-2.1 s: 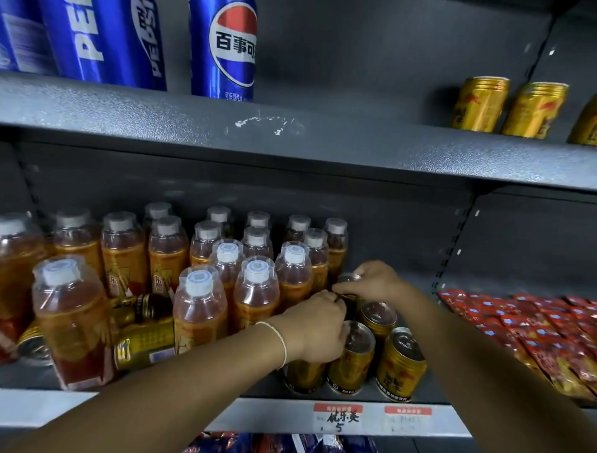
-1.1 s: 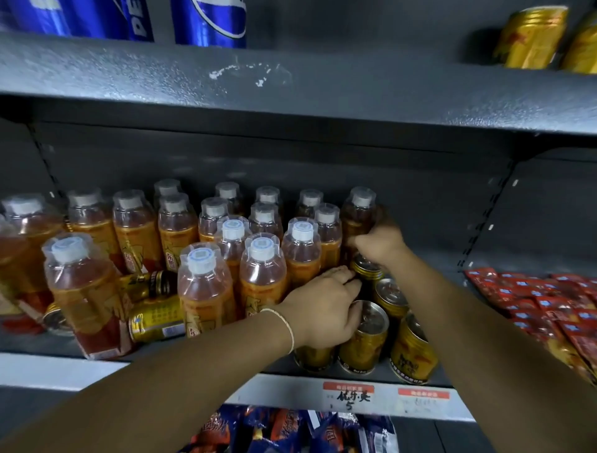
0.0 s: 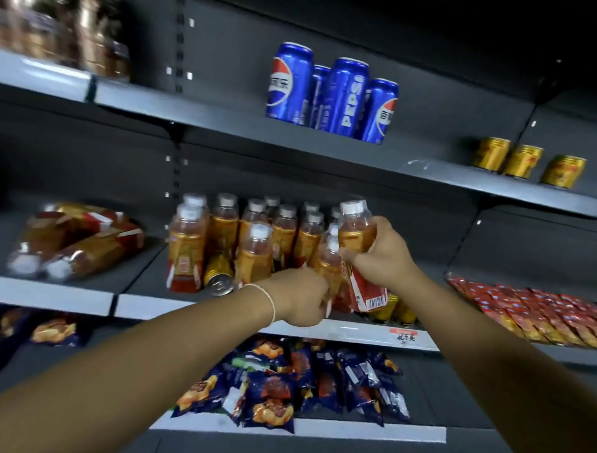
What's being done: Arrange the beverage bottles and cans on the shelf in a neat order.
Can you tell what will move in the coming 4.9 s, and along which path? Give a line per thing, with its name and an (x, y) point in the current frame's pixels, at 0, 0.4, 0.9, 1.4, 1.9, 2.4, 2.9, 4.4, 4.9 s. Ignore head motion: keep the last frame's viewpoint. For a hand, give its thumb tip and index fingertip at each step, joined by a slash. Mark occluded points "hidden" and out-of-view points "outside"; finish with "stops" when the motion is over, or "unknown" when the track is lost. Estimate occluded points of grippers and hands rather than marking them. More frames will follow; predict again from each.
amber drink bottle with gold and red label: (361, 257) (217, 263) (12, 287) outside outside outside outside outside outside
left hand: (321, 300)/(315, 299) (164, 297)/(164, 281) outside outside outside outside outside outside outside
right hand: (339, 249)/(361, 225) (188, 255)/(220, 209) outside/(9, 209) outside outside outside outside outside outside

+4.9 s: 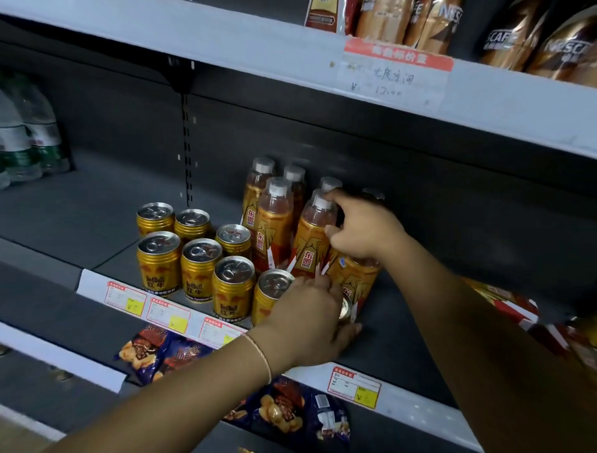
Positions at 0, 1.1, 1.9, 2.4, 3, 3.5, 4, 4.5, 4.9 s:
short gold drink can: (341, 313) hidden outside outside outside outside outside outside outside
left hand: (359, 319)/(336, 289) (371, 328)/(354, 266) outside unknown
right hand: (325, 225)/(324, 188) (422, 246)/(415, 223) outside unknown

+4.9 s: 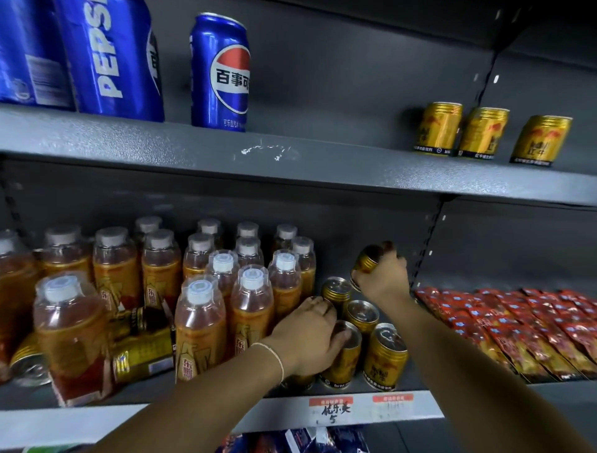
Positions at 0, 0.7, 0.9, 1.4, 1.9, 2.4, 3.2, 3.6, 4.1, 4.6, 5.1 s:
short gold drink can: (369, 262) (331, 270) (327, 269) (322, 272) (317, 275) (308, 280) hidden hidden hidden hidden hidden
amber drink bottle with gold and red label: (303, 266) (303, 266) (303, 266) (303, 266) (310, 257) (319, 230) (28, 374) outside outside outside outside
left hand: (347, 329)/(333, 304) (345, 327)/(334, 296) (345, 327)/(334, 296) (346, 327)/(334, 301) (341, 339)/(332, 302) (338, 352)/(336, 309) outside/(4, 391) outside outside outside outside
right hand: (353, 273)/(384, 245) (321, 270)/(331, 273) (311, 271)/(321, 272) (309, 274)/(305, 241) (296, 259)/(304, 242) (316, 254)/(327, 204) outside/(64, 249) outside outside unknown

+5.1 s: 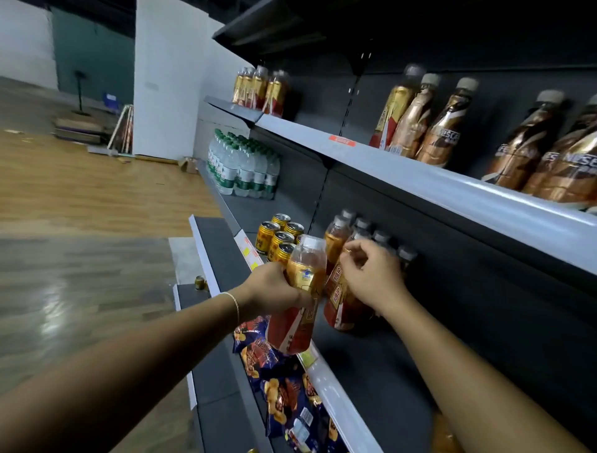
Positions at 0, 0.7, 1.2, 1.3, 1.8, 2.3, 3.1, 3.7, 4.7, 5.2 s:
amber drink bottle with gold and red label: (298, 294) (302, 211) (312, 198) (316, 197) (332, 213) (328, 226) (316, 224) (316, 224) (316, 224) hidden
short gold drink can: (297, 276) (297, 276) (297, 276) (297, 276) (297, 276) (297, 276) (297, 276) hidden (335, 368) hidden
left hand: (313, 300)/(302, 292) (309, 216)/(304, 212) (320, 202)/(314, 196) (324, 202)/(319, 197) (333, 224)/(330, 216) (321, 240)/(321, 231) (308, 247)/(314, 245) (307, 280)/(323, 264) (376, 384)/(380, 354) unknown
right hand: (343, 255)/(342, 251) (337, 225)/(338, 214) (325, 227)/(325, 225) (322, 227)/(324, 225) (324, 235)/(335, 218) (323, 236)/(337, 218) (330, 232)/(339, 217) (332, 229)/(338, 212) outside/(504, 430) unknown

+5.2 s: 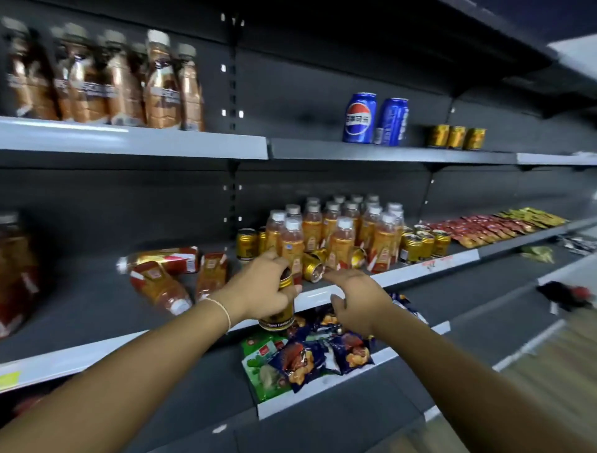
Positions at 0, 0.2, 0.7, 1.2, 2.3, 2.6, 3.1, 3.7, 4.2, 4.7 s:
short gold drink can: (278, 304) (327, 302) (404, 274) (424, 246) (447, 243) (436, 240) (432, 238) (437, 242) stops
amber drink bottle with gold and red label: hidden hidden hidden hidden (408, 218) (408, 218) (408, 218) (408, 218) (407, 215) (431, 192)
left hand: (302, 284)/(289, 261) (349, 283)/(336, 260) (424, 262)/(407, 244) (441, 246)/(422, 226) (428, 248)/(423, 243) (429, 252)/(418, 232) (424, 252)/(417, 231) (428, 248)/(423, 235) (421, 248)/(417, 233) (424, 245)/(420, 226)
right hand: (332, 293)/(323, 269) (375, 303)/(363, 279) (421, 292)/(415, 271) (419, 267)/(424, 254) (434, 258)/(441, 243) (424, 254)/(430, 241) (421, 253)/(429, 240) (404, 221)/(401, 210) (393, 220)/(393, 207) (417, 204)/(423, 179)

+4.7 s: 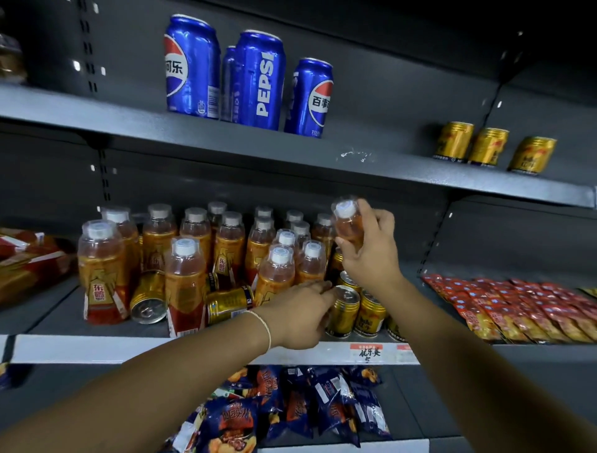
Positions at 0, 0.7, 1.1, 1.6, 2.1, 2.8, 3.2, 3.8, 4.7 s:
amber drink bottle with gold and red label: (349, 225) (199, 279) outside outside outside outside outside outside outside
left hand: (326, 316)/(340, 281) (158, 310)/(181, 278) outside outside outside outside outside outside outside
right hand: (339, 242)/(360, 201) (188, 250)/(226, 206) outside/(14, 207) outside outside outside outside outside outside

